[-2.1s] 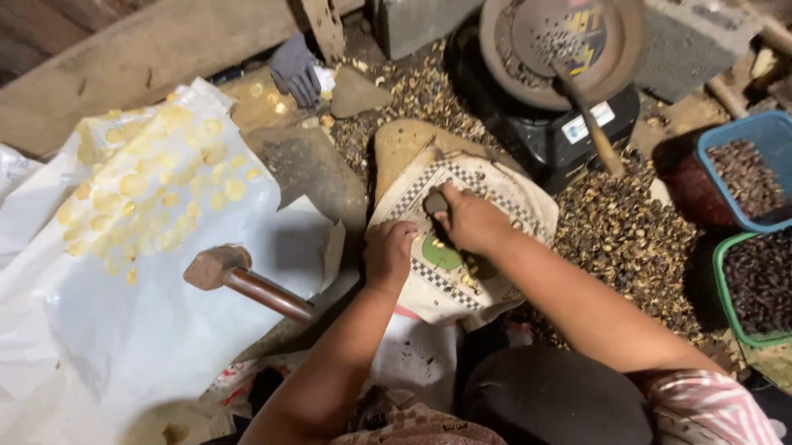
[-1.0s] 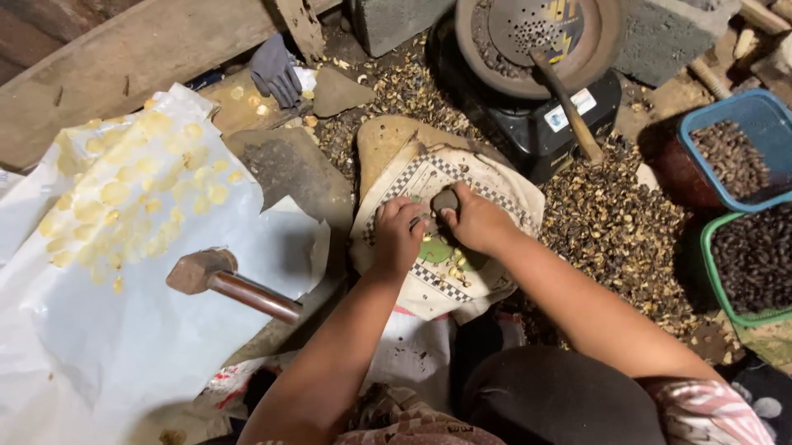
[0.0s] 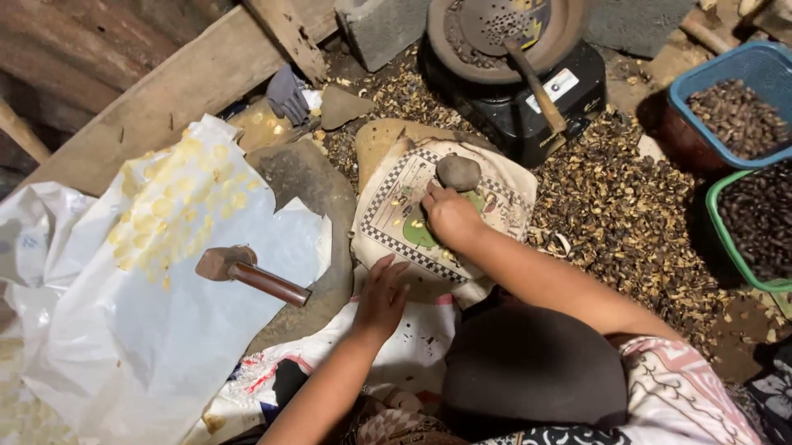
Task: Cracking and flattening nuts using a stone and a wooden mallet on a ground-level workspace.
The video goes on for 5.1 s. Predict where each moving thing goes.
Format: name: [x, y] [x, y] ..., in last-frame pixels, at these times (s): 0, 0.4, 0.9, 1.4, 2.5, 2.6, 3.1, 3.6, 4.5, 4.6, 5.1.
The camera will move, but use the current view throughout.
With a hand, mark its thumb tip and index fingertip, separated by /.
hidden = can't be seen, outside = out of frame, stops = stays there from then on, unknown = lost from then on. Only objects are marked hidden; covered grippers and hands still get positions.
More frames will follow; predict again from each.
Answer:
left hand: [406, 289]/[405, 264] [414, 284]/[413, 263] [434, 253]/[443, 243] [421, 250]/[420, 236] [434, 260]/[431, 246] [424, 261]/[421, 254] [394, 250]/[396, 259] [396, 263]/[405, 252] [388, 252]/[399, 244] [387, 238]/[392, 231] [406, 220]/[420, 206]
right hand: [436, 216]/[433, 206] [460, 202]/[462, 205] [446, 218]/[457, 218] [456, 207]/[460, 208] [441, 239]/[448, 238] [441, 232]/[448, 231] [425, 223]/[432, 222] [427, 224]/[426, 221] [429, 238]/[431, 232] [430, 238]/[436, 229] [447, 231]/[447, 235]

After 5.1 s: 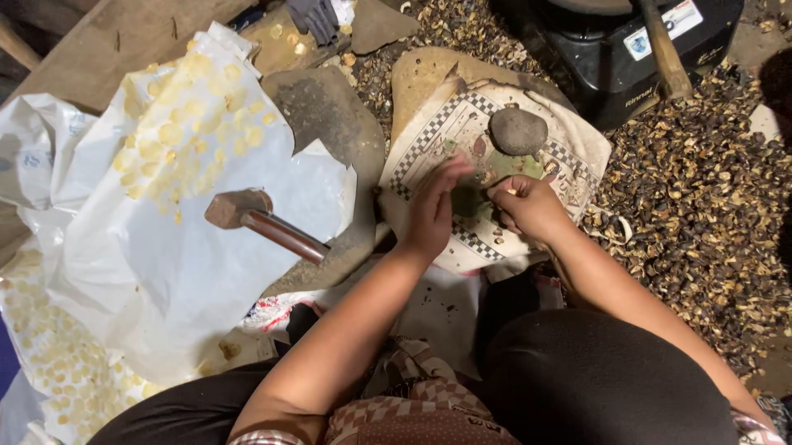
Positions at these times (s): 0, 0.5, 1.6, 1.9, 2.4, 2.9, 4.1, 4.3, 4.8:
square-headed mallet with brown handle: [257, 220] [257, 220] [257, 220] [257, 220] [257, 220] [257, 220] [257, 220] [257, 220] [256, 201]
handful of pale yellow nut kernels: [511, 190] hidden [562, 248] [545, 264] [483, 276] [422, 236] [387, 191] hidden hidden
left hand: [447, 183]/[466, 167] [430, 204]/[451, 205] [400, 294]/[403, 285] [408, 278]/[406, 273] [477, 242]/[492, 239] [418, 216]/[429, 215] [373, 166]/[388, 157] [218, 154]/[236, 133] [247, 191]/[249, 184]
right hand: [495, 195]/[493, 200] [450, 243]/[429, 230] [552, 222]/[545, 244] [536, 245]/[528, 252] [485, 286]/[467, 283] [436, 200]/[427, 190] [479, 163]/[472, 153] [442, 146]/[423, 128] [290, 215]/[302, 186]

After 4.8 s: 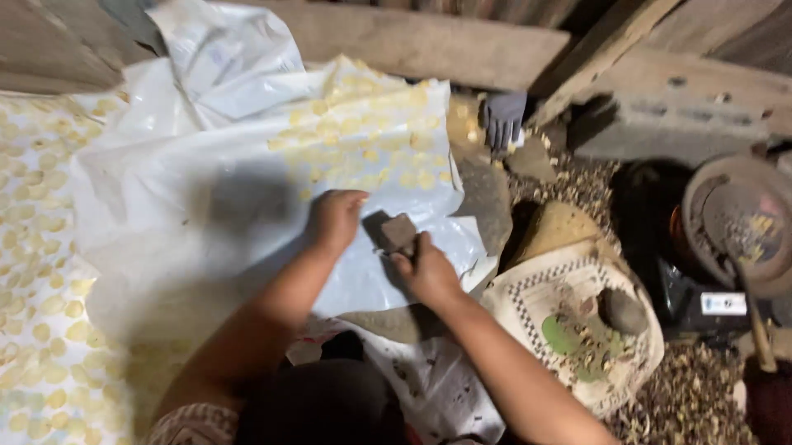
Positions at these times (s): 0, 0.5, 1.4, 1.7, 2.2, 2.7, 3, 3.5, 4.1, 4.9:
square-headed mallet with brown handle: [401, 240] [587, 157] [474, 183] [471, 168] [446, 195] [444, 201] [453, 174] [473, 139] [448, 152] [435, 160]
left hand: [359, 204]/[363, 199] [447, 199]/[443, 193] [409, 207]/[410, 202] [418, 206]/[413, 201] [399, 205]/[402, 193] [394, 206]/[394, 198] [390, 202]/[388, 195] [406, 201]/[400, 197] [385, 197]/[386, 178] [382, 206]/[383, 196]
right hand: [395, 263]/[419, 246] [542, 191]/[542, 194] [460, 198]/[484, 196] [461, 193]/[481, 185] [441, 213]/[466, 203] [438, 217]/[464, 209] [446, 197]/[473, 185] [457, 176]/[469, 163] [449, 179]/[460, 180] [430, 187]/[452, 181]

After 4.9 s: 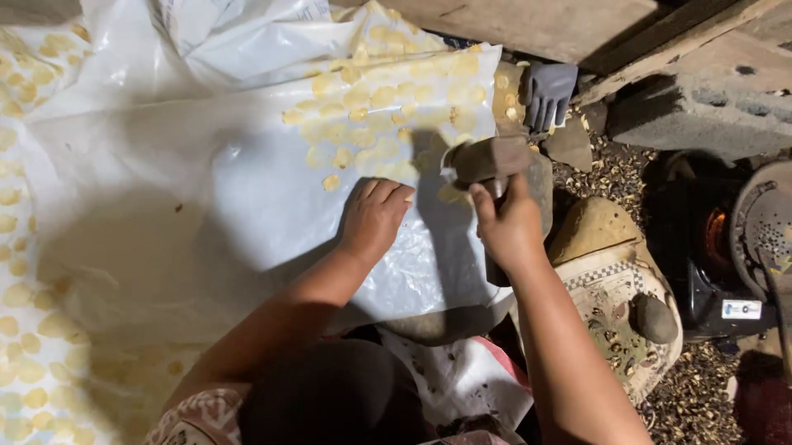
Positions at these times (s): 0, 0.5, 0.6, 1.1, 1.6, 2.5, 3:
square-headed mallet with brown handle: [490, 173] [514, 176] [579, 172] [455, 189] [464, 182] [457, 188] [416, 203]
left hand: [408, 207]/[411, 196] [415, 198]/[411, 192] [421, 194]/[413, 190] [392, 203]/[394, 191] [397, 201]/[393, 195] [377, 211]/[373, 208] [356, 217]/[364, 204]
right hand: [470, 196]/[493, 190] [487, 201]/[494, 203] [517, 199]/[513, 208] [446, 202]/[470, 192] [452, 204]/[470, 202] [443, 214]/[456, 206] [413, 226]/[437, 211]

